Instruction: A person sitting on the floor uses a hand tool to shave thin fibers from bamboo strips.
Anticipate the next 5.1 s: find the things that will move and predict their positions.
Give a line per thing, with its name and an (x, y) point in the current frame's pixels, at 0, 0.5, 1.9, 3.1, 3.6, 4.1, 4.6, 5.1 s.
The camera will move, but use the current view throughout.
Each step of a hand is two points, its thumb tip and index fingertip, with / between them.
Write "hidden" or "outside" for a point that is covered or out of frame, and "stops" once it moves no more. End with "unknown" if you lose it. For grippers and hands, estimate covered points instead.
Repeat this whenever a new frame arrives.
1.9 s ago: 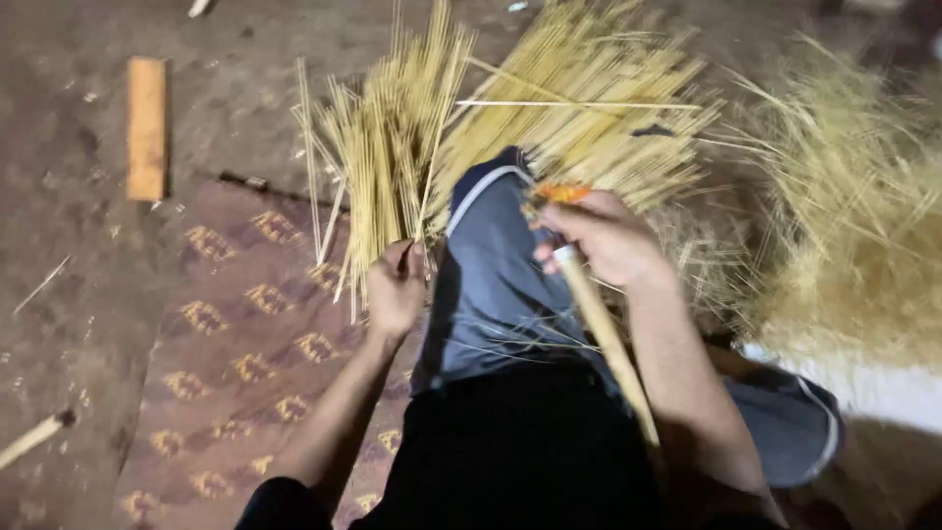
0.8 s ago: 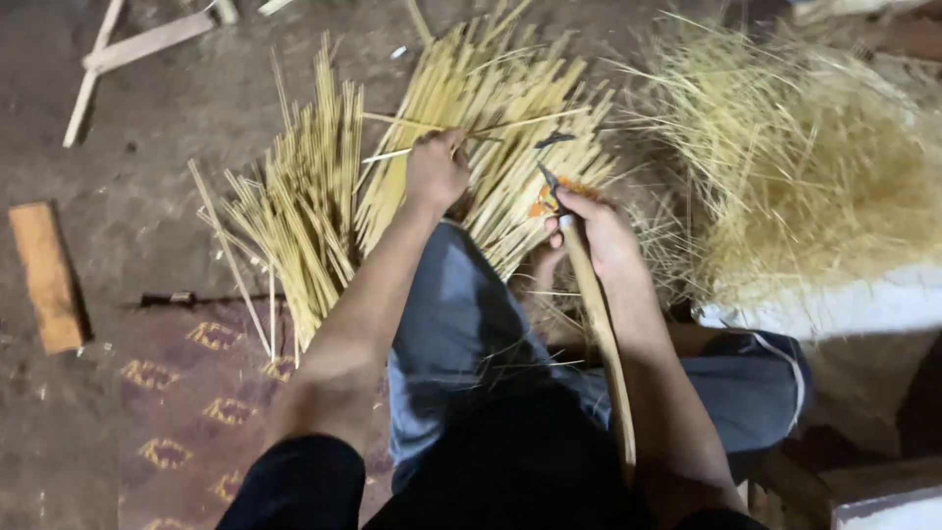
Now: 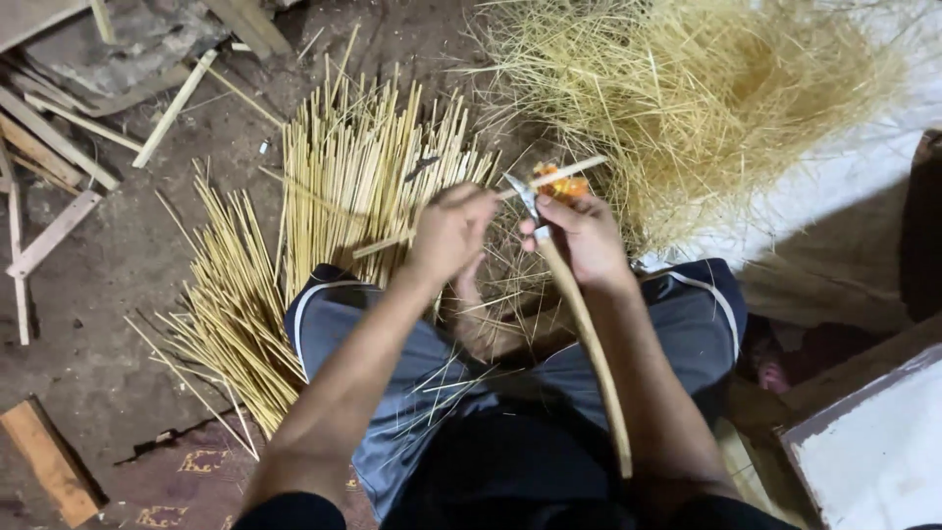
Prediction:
knife with long curved wooden handle: (583, 319) (633, 401) (691, 353) (656, 406) (675, 379) (634, 407) (683, 371) (754, 346)
thin bamboo strip: (480, 203) (656, 228) (621, 251) (624, 258) (576, 279) (376, 310) (609, 259) (552, 259)
left hand: (488, 211)/(501, 203) (514, 317)/(521, 309) (471, 363)/(487, 362) (470, 361)/(481, 351) (452, 360)/(458, 350) (462, 280)/(457, 266) (475, 359)/(487, 356) (432, 353)/(441, 348)
right hand: (541, 201)/(540, 196) (565, 310)/(557, 297) (657, 238)/(649, 227) (586, 312)/(571, 305) (616, 275)/(605, 251) (578, 279)/(588, 277) (647, 227)/(638, 214) (751, 201)/(743, 193)

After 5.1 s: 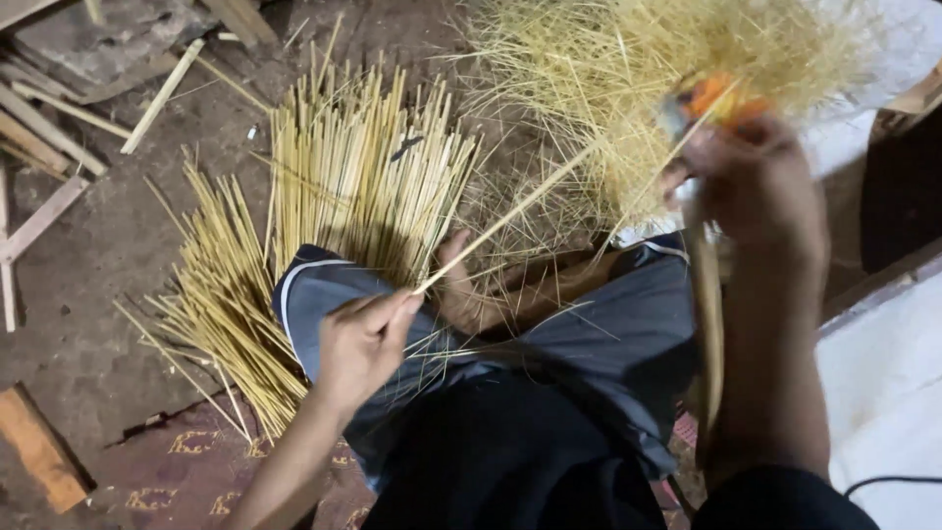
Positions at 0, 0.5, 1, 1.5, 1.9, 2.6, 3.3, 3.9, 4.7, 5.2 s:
knife with long curved wooden handle: (704, 272) (681, 269) (599, 344) (589, 332) (641, 287) (663, 277) (685, 262) (588, 302) (632, 302) (594, 303)
thin bamboo strip: (523, 206) (544, 216) (584, 197) (571, 191) (552, 206) (525, 221) (493, 223) (445, 247) (562, 203) (371, 201)
left hand: (415, 305)/(424, 301) (415, 311)/(423, 295) (449, 290)/(455, 284) (440, 287)/(445, 275) (435, 288)/(446, 280) (413, 294)/(416, 288) (390, 287)/(398, 280) (463, 271)/(475, 249) (419, 294)/(420, 287) (357, 316)/(360, 299)
right hand: (694, 141)/(686, 133) (677, 151)/(667, 144) (539, 243)/(523, 228) (531, 232)/(524, 217) (610, 186)/(616, 191) (645, 159)/(646, 158) (673, 143)/(680, 157) (548, 191)/(548, 193) (589, 195)/(584, 184) (562, 170)/(557, 171)

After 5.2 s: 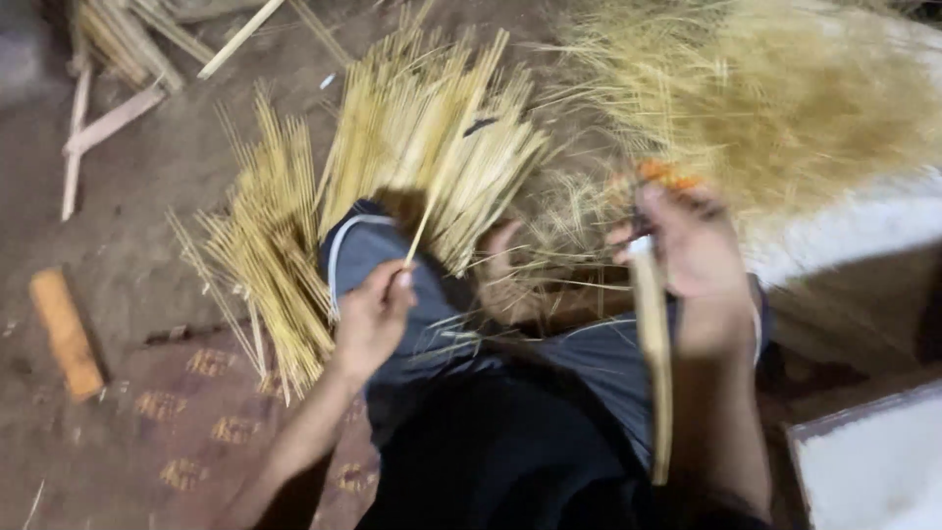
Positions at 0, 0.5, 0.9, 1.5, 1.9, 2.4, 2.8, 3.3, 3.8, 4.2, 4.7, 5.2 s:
knife with long curved wooden handle: (652, 324) (436, 306) (403, 321) (530, 268) (570, 290) (621, 350) (718, 322) (762, 333) (682, 331) (625, 377) (706, 338) (646, 378)
thin bamboo strip: (442, 174) (241, 265) hidden hidden hidden hidden hidden hidden hidden hidden hidden hidden
thin bamboo strip: hidden hidden hidden hidden (424, 128) (619, 204) (591, 218) (588, 240) (606, 236) (650, 226) (612, 243) (646, 233)
left hand: (403, 286)/(409, 269) (282, 328)/(286, 326) (295, 332)/(289, 334) (397, 143)/(390, 158) (417, 189)/(425, 190) (508, 273)/(517, 271) (479, 291)/(491, 285) (472, 301)/(488, 295) (485, 291)/(498, 288) (515, 296)/(530, 305) (496, 303)/(513, 303) (524, 295)/(537, 304)
right hand: (650, 182)/(644, 182) (321, 248)/(335, 247) (292, 268)/(302, 268) (469, 179)/(477, 187) (531, 187)/(529, 191) (565, 258)/(559, 244) (705, 191)/(706, 189) (754, 196)/(744, 192) (656, 233)/(651, 227) (577, 288)/(567, 276) (684, 222)/(677, 216) (597, 280)/(586, 266)

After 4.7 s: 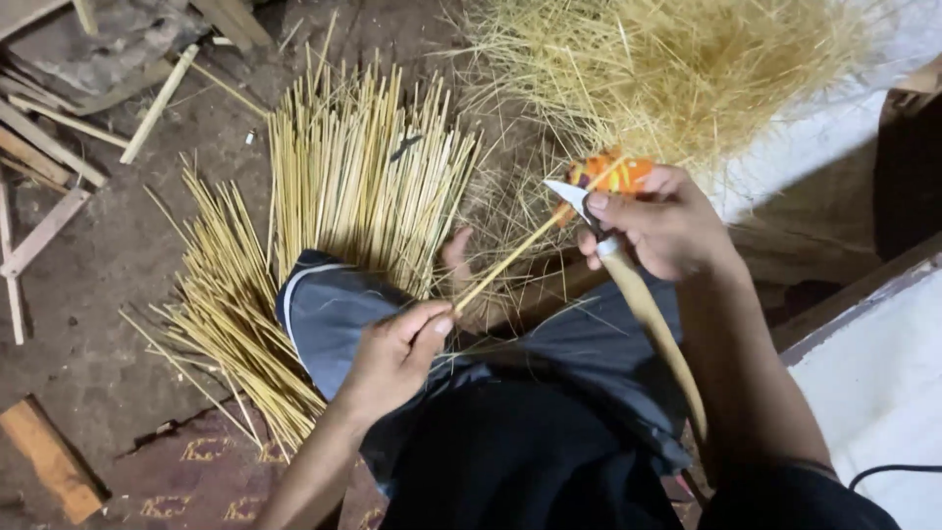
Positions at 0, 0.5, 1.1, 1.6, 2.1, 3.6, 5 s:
knife with long curved wooden handle: (645, 306) (595, 361) (636, 317) (614, 323) (627, 327) (598, 354) (690, 302)
thin bamboo strip: (539, 234) (564, 218) (221, 196) (503, 242) (539, 238) (558, 234) (415, 243)
left hand: (440, 321)/(459, 317) (462, 308)/(478, 313) (387, 276)/(389, 257) (429, 288)/(431, 271) (438, 309)/(446, 302) (468, 316)/(477, 316) (420, 301)/(435, 300)
right hand: (595, 199)/(590, 195) (527, 277)/(514, 265) (623, 198)/(612, 196) (583, 210)/(579, 216) (582, 213)/(578, 203) (532, 268)/(530, 273) (666, 167)/(665, 168)

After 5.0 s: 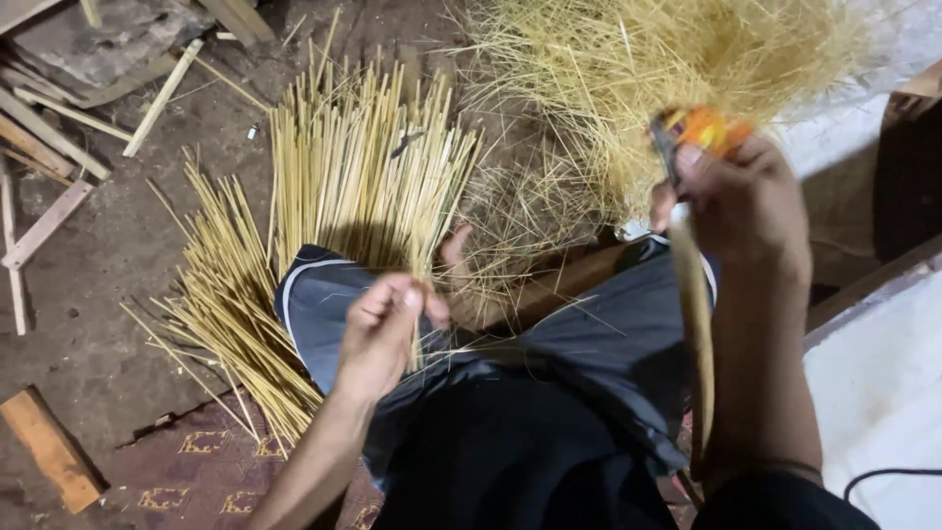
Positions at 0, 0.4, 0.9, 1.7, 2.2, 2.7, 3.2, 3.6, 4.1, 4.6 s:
knife with long curved wooden handle: (695, 291) (604, 319) (589, 360) (591, 353) (632, 314) (589, 310) (464, 317) (356, 339) (381, 315) (549, 316)
thin bamboo strip: (419, 228) (474, 252) (592, 190) (596, 199) (545, 233) (484, 246) (279, 322) (194, 363) hidden hidden
left hand: (424, 286)/(438, 285) (506, 260)/(515, 249) (477, 292)/(493, 298) (468, 291)/(476, 278) (461, 296)/(467, 287) (423, 312)/(428, 304) (287, 334)/(288, 331) (240, 376)/(236, 377) (241, 345)/(237, 339) (369, 196)/(373, 201)
right hand: (675, 154)/(673, 156) (576, 209)/(568, 218) (522, 267)/(510, 258) (529, 261)/(517, 248) (588, 217)/(578, 205) (538, 201)/(539, 195) (371, 262)/(380, 256) (225, 325)/(236, 322) (251, 272)/(260, 269) (482, 210)/(485, 215)

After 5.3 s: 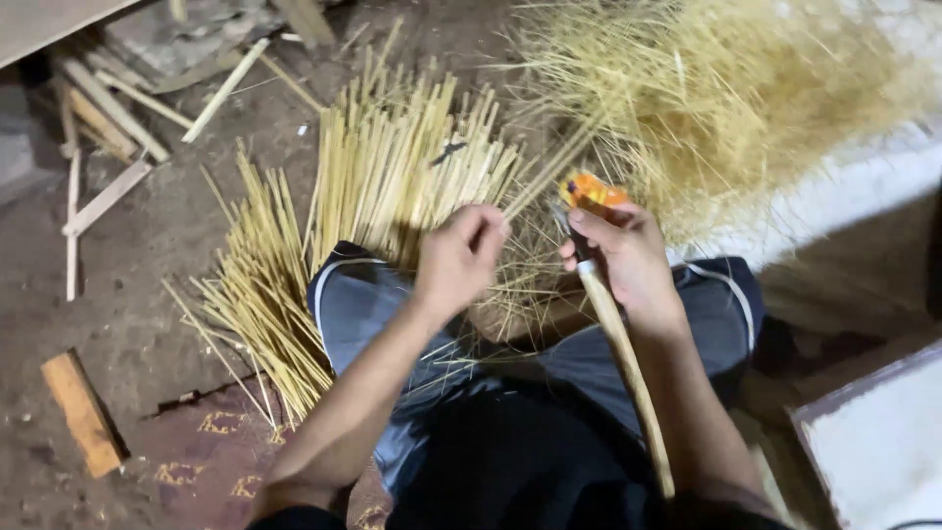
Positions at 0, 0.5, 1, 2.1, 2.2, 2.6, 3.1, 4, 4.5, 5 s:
knife with long curved wooden handle: (618, 339) (675, 396) (665, 406) (712, 388) (729, 367) (694, 403) (816, 331) (772, 333) (691, 374) (690, 394)
thin bamboo strip: (552, 169) (675, 215) (656, 237) (677, 221) (666, 231) (683, 230) (596, 255) (535, 254) (542, 275) (657, 246)
left hand: (497, 225)/(495, 222) (539, 305)/(545, 296) (543, 321)/(550, 313) (539, 329)/(555, 332) (538, 330)/(554, 335) (542, 329)/(557, 338) (476, 330)/(489, 330) (457, 331)/(468, 323) (585, 321)/(595, 304) (528, 321)/(536, 313)
right hand: (571, 215)/(576, 217) (624, 271)/(621, 262) (617, 274)/(603, 272) (649, 264)/(637, 270) (673, 239)/(670, 253) (639, 265)/(641, 276) (835, 190)/(815, 195) (801, 177)/(804, 191) (667, 240)/(659, 245) (642, 272)/(631, 257)

